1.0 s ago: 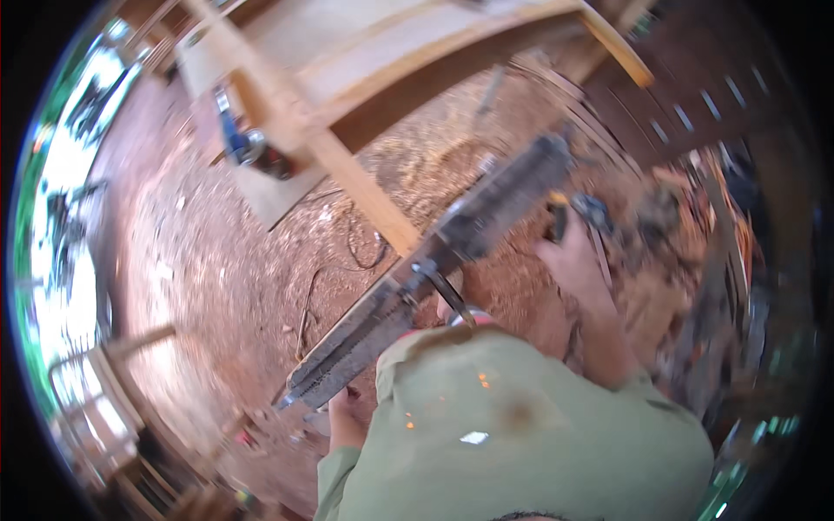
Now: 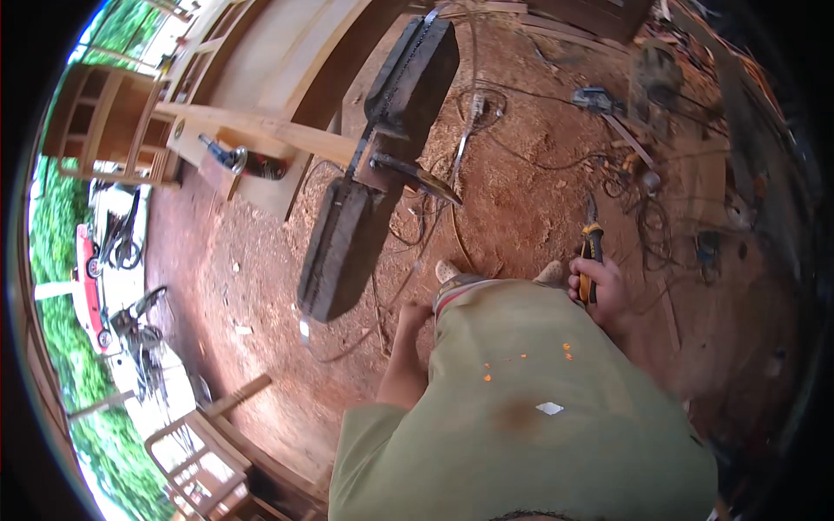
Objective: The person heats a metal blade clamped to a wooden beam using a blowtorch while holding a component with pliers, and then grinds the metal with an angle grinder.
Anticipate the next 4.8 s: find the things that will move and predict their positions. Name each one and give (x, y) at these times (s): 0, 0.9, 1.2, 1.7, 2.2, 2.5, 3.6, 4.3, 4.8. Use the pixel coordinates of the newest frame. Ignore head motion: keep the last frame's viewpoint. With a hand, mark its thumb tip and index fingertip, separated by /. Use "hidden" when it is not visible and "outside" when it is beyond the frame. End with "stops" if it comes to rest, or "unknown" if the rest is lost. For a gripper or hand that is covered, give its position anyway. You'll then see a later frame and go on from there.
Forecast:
yellow and black pliers: (590, 247) (688, 214) (663, 162) (588, 204) (615, 334) (599, 299) (530, 170) (240, 358) (256, 374)
orange angle grinder with dark disc: hidden (749, 134) (749, 134) (749, 134) (734, 136) (713, 153) (583, 130) (529, 80) (402, 118)
left hand: (433, 308)/(427, 311) (674, 240)/(679, 227) (669, 173)/(667, 178) (591, 199)/(589, 200) (616, 322)/(618, 326) (612, 297)/(613, 303) (556, 196)/(536, 201) (245, 363)/(247, 343) (248, 369)/(253, 361)
right hand: (579, 258)/(577, 257) (684, 213)/(670, 218) (716, 207)/(708, 212) (736, 155)/(732, 161) (726, 129)/(721, 131) (704, 151)/(694, 149) (573, 115)/(565, 122) (555, 126)/(552, 94) (473, 170)/(465, 103)

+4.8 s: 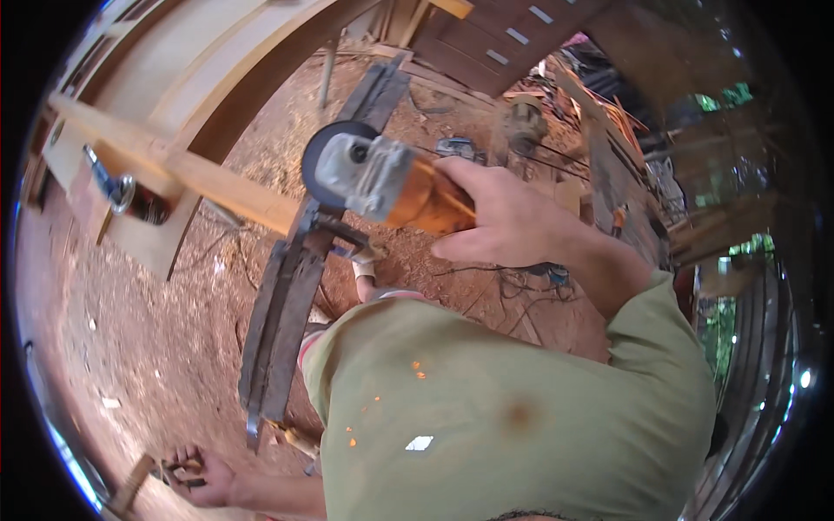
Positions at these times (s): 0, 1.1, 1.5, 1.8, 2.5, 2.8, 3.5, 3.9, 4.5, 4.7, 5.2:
yellow and black pliers: (175, 474) (162, 461) stops
orange angle grinder with dark disc: (407, 191) (391, 192) (387, 196) (387, 197) (392, 197) (392, 201) (389, 204) (382, 200) (385, 187) (383, 191) (394, 184)
left hand: (165, 470)/(165, 459) (150, 461)/(153, 450) (150, 461)/(153, 448) (149, 460)/(153, 448) (149, 457)/(150, 444) (149, 456)/(152, 445) (148, 457)/(150, 443) (151, 456)/(154, 447) (152, 458)/(154, 449) unknown
right hand: (451, 248)/(438, 177) (442, 246)/(426, 179) (439, 250)/(424, 186) (440, 254)/(425, 187) (443, 254)/(430, 189) (446, 258)/(430, 194) (443, 259)/(428, 194) (435, 254)/(421, 190) (437, 250)/(417, 182) (430, 249)/(414, 184) (440, 251)/(423, 186)

